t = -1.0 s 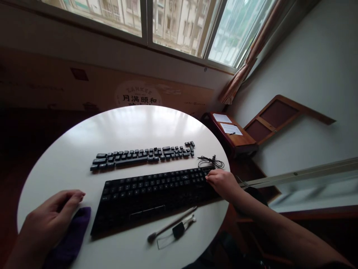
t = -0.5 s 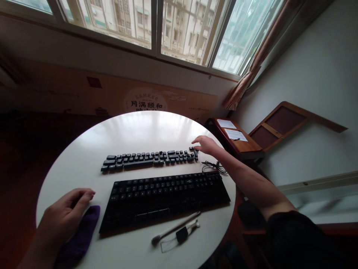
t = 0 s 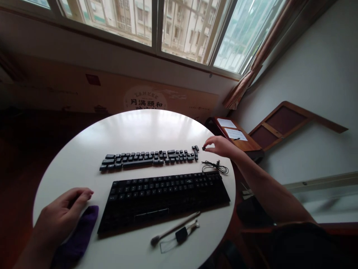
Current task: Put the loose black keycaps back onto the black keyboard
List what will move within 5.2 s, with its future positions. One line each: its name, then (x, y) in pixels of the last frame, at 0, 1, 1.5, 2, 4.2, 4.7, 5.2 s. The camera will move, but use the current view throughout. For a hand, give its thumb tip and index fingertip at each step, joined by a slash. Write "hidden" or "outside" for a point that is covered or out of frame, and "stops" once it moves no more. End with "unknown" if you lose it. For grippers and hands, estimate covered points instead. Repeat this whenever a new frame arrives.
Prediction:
small black keycap: (204, 148) (216, 180) hidden hidden hidden hidden hidden
small black keycap: (194, 147) (194, 147) (194, 147) (194, 147) (218, 180) hidden hidden
tall black keycap: (197, 148) (197, 148) (197, 148) (197, 148) (197, 148) (197, 147) (219, 155)
right hand: (205, 151)/(203, 150) (217, 183)/(215, 185) (224, 171)/(220, 172) (198, 146)/(195, 144) (219, 180)/(218, 182) (196, 148)/(198, 147) (218, 158)/(218, 156)

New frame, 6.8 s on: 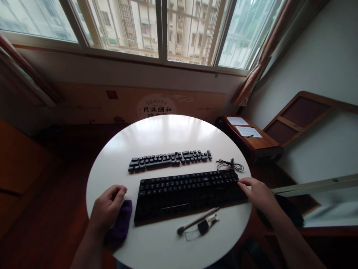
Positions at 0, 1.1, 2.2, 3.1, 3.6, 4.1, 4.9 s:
wide black keycap: (135, 159) (133, 161) (136, 194) (143, 200) (141, 199) (140, 199) (142, 201)
small black keycap: hidden hidden (142, 161) (142, 161) (142, 161) (141, 161) (153, 168)
left hand: (125, 189)/(125, 193) (135, 158)/(132, 159) (134, 195)/(137, 191) (139, 205)/(146, 199) (137, 206)/(145, 199) (134, 207)/(142, 199) (137, 207)/(142, 203)
right hand: (239, 183)/(238, 183) (243, 196)/(241, 186) (247, 196)/(244, 187) (246, 196)/(243, 187) (174, 163)/(168, 163) (143, 160)/(139, 159) (155, 170)/(152, 170)

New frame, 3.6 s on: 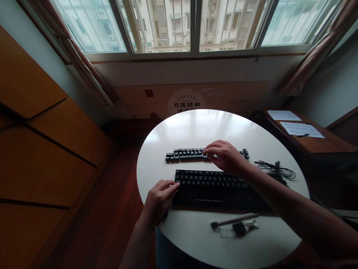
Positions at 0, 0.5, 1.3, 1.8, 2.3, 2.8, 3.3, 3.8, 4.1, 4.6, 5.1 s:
small black keycap: (176, 150) (175, 151) (189, 158) (195, 182) (184, 187) (184, 187) (184, 187) (184, 188) hidden hidden hidden
left hand: (175, 189)/(181, 184) (172, 189)/(179, 184) (174, 189)/(179, 187) (175, 188)/(180, 188) (174, 189)/(180, 188) (175, 190)/(180, 189) (172, 189)/(177, 187) (162, 182)/(167, 179) (158, 174)/(164, 173) (155, 173)/(161, 176) (156, 173)/(161, 176)
right hand: (208, 156)/(202, 155) (177, 150)/(173, 149) (190, 160)/(188, 160) (197, 184)/(194, 183) (187, 189)/(188, 193) (187, 188)/(186, 192) (188, 189)/(184, 189) (186, 190)/(189, 194) (183, 180)/(182, 181) (180, 150)/(177, 151) (184, 152)/(182, 150)

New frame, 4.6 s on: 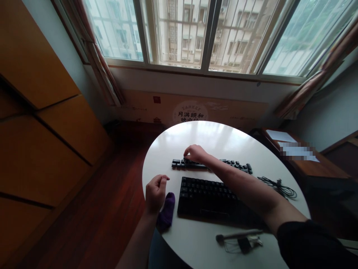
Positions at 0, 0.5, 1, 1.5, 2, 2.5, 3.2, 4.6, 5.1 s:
small black keycap: (185, 157) (192, 158) (197, 196) (197, 196) (196, 197) hidden hidden hidden hidden
small black keycap: (189, 158) (189, 158) (189, 158) (189, 158) (189, 158) (189, 157) (195, 162) (200, 196) hidden
right hand: (187, 157)/(184, 158) (194, 159)/(191, 157) (199, 200)/(197, 198) (198, 198)/(197, 201) (198, 197)/(198, 198) (190, 157)/(188, 157) (196, 165)/(193, 164) (206, 198)/(204, 199) (205, 198)/(208, 201)

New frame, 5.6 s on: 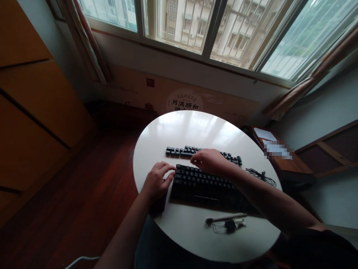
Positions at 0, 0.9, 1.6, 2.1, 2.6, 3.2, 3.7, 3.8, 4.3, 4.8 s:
small black keycap: (186, 147) (185, 145) (202, 183) (199, 185) hidden hidden hidden hidden hidden hidden
small black keycap: (190, 148) (190, 148) (190, 148) (190, 148) (190, 148) (190, 145) (202, 150) (205, 167) (204, 183) (204, 184)
left hand: (173, 172)/(176, 170) (176, 178)/(183, 172) (179, 180)/(183, 171) (180, 181)/(184, 171) (179, 180)/(183, 171) (178, 181)/(182, 171) (179, 180)/(182, 170) (179, 179)/(182, 169) (178, 173)/(180, 167) (179, 174)/(181, 168)
right hand: (195, 163)/(193, 165) (187, 144)/(183, 144) (205, 187)/(202, 188) (200, 186)/(200, 191) (201, 179)/(200, 182) (192, 147)/(189, 148) (202, 154)/(200, 153) (207, 170)/(205, 170) (207, 187)/(207, 189) (209, 188)/(207, 189)

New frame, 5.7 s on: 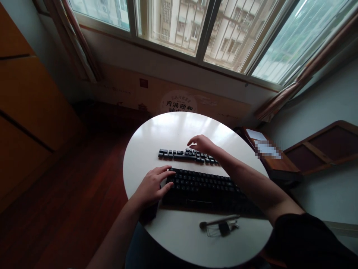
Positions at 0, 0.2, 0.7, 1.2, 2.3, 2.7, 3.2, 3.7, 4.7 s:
small black keycap: (187, 149) (187, 148) (203, 170) (203, 188) (203, 190) hidden hidden hidden hidden
small black keycap: (191, 150) (191, 150) (191, 150) (191, 150) (191, 150) (191, 150) (191, 150) (207, 156) (208, 188)
right hand: (191, 147)/(188, 147) (189, 149)/(185, 149) (204, 173)/(201, 174) (205, 191)/(204, 196) (208, 194)/(203, 195) (199, 150)/(196, 151) (192, 150)/(189, 151) (208, 159)/(205, 159) (209, 192)/(207, 192)

